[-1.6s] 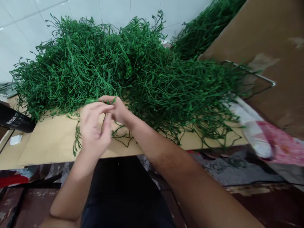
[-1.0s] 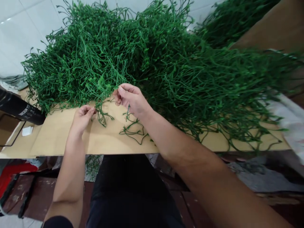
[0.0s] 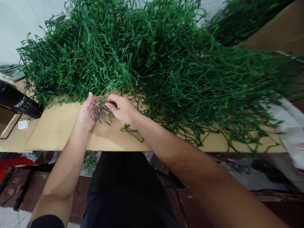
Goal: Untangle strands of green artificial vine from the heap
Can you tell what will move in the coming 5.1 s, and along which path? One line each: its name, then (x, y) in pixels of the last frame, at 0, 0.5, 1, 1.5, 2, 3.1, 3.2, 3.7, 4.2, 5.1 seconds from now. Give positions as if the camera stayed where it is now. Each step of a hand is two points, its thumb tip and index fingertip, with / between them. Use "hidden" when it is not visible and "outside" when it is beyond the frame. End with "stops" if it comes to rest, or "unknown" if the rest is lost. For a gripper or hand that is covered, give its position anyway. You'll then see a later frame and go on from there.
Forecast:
small bunch of green artificial vine strands: (101, 108) (107, 108) (104, 108) (112, 107) (113, 107) (113, 107) (113, 107) (112, 108) (113, 107) (111, 110)
left hand: (97, 93)/(104, 100) (107, 98)/(108, 100) (102, 96)/(105, 100) (112, 96)/(114, 99) (113, 98)/(111, 102) (113, 97)/(115, 100) (113, 97)/(114, 100) (113, 98)/(114, 101) (113, 98)/(113, 101) (114, 101)/(113, 103)
right hand: (107, 104)/(110, 107) (114, 101)/(117, 105) (123, 102)/(127, 112) unknown

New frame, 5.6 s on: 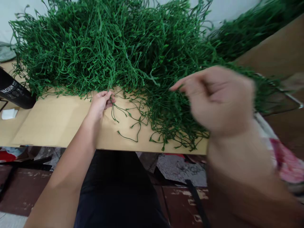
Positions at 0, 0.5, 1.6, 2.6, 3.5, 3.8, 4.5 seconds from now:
small bunch of green artificial vine strands: (112, 101) (112, 102) (107, 98) (115, 110) (115, 100) (119, 97) (124, 102)
left hand: (111, 92)/(112, 94) (112, 91)/(114, 94) (108, 93)/(110, 95) (117, 116)/(117, 118) (113, 92)/(121, 100) (122, 96)/(122, 102) (131, 106)/(124, 101)
right hand: (190, 79)/(177, 90) (191, 93)/(227, 54) (151, 105)/(149, 111) (129, 105)/(136, 93) (122, 76)/(112, 83) (132, 73)/(120, 80) (142, 77)/(128, 91)

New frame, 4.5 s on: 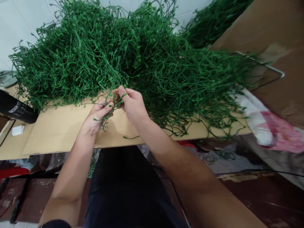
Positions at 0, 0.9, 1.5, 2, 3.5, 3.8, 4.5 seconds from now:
left hand: (116, 106)/(111, 103) (111, 99)/(109, 99) (111, 95)/(113, 96) (109, 95)/(114, 93) (111, 99)/(111, 98) (110, 98)/(109, 98) (111, 94)/(115, 96)
right hand: (119, 82)/(113, 94) (116, 90)/(112, 96) (121, 109)/(126, 118) (156, 80)/(174, 58) (108, 111)/(106, 108) (109, 109)/(108, 112) (115, 108)/(119, 116)

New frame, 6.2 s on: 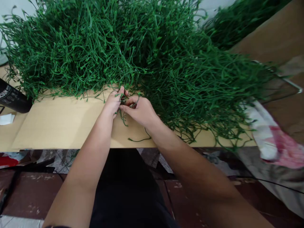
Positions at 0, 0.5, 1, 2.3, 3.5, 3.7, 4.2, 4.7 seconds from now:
small bunch of green artificial vine strands: (123, 101) (121, 98) (119, 100) (116, 100) (115, 101) (117, 101) (117, 100) (116, 96)
left hand: (124, 86)/(125, 93) (118, 87)/(120, 92) (116, 86)/(119, 92) (114, 86)/(116, 93) (116, 85)/(117, 93) (119, 85)/(120, 93) (121, 90)/(120, 94) (118, 86)/(118, 92)
right hand: (120, 107)/(125, 109) (128, 99)/(128, 102) (131, 99)/(128, 103) (179, 78)/(206, 49) (171, 86)/(163, 98) (174, 80)/(193, 57) (120, 98)/(115, 102) (122, 137)/(118, 143)

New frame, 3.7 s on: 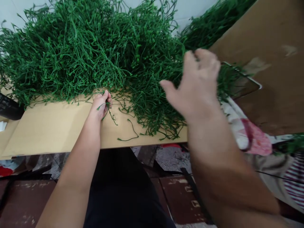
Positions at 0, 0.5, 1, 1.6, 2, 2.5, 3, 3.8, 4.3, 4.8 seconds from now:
small bunch of green artificial vine strands: (107, 104) (106, 103) (105, 100) (108, 106) (107, 108) (97, 113) (90, 121) (74, 126) hidden hidden
single curved green vine strand: (131, 138) (131, 138) (131, 138) (131, 138) (131, 138) (131, 138) (131, 138) (131, 138) (127, 139) (142, 118)
left hand: (108, 90)/(109, 96) (110, 94)/(109, 98) (106, 90)/(107, 96) (116, 102)/(117, 107) (115, 110)/(113, 116) (99, 111)/(100, 120) (95, 113)/(94, 121) (78, 124)/(80, 127) (60, 178)/(55, 184) unknown
right hand: (153, 84)/(166, 63) (107, 102)/(103, 106) (107, 137)/(104, 143) (138, 95)/(140, 86) (105, 100)/(111, 104) (117, 83)/(120, 90) (97, 113)/(101, 115) (134, 92)/(135, 104) (124, 136)/(124, 129) (138, 120)/(135, 115)

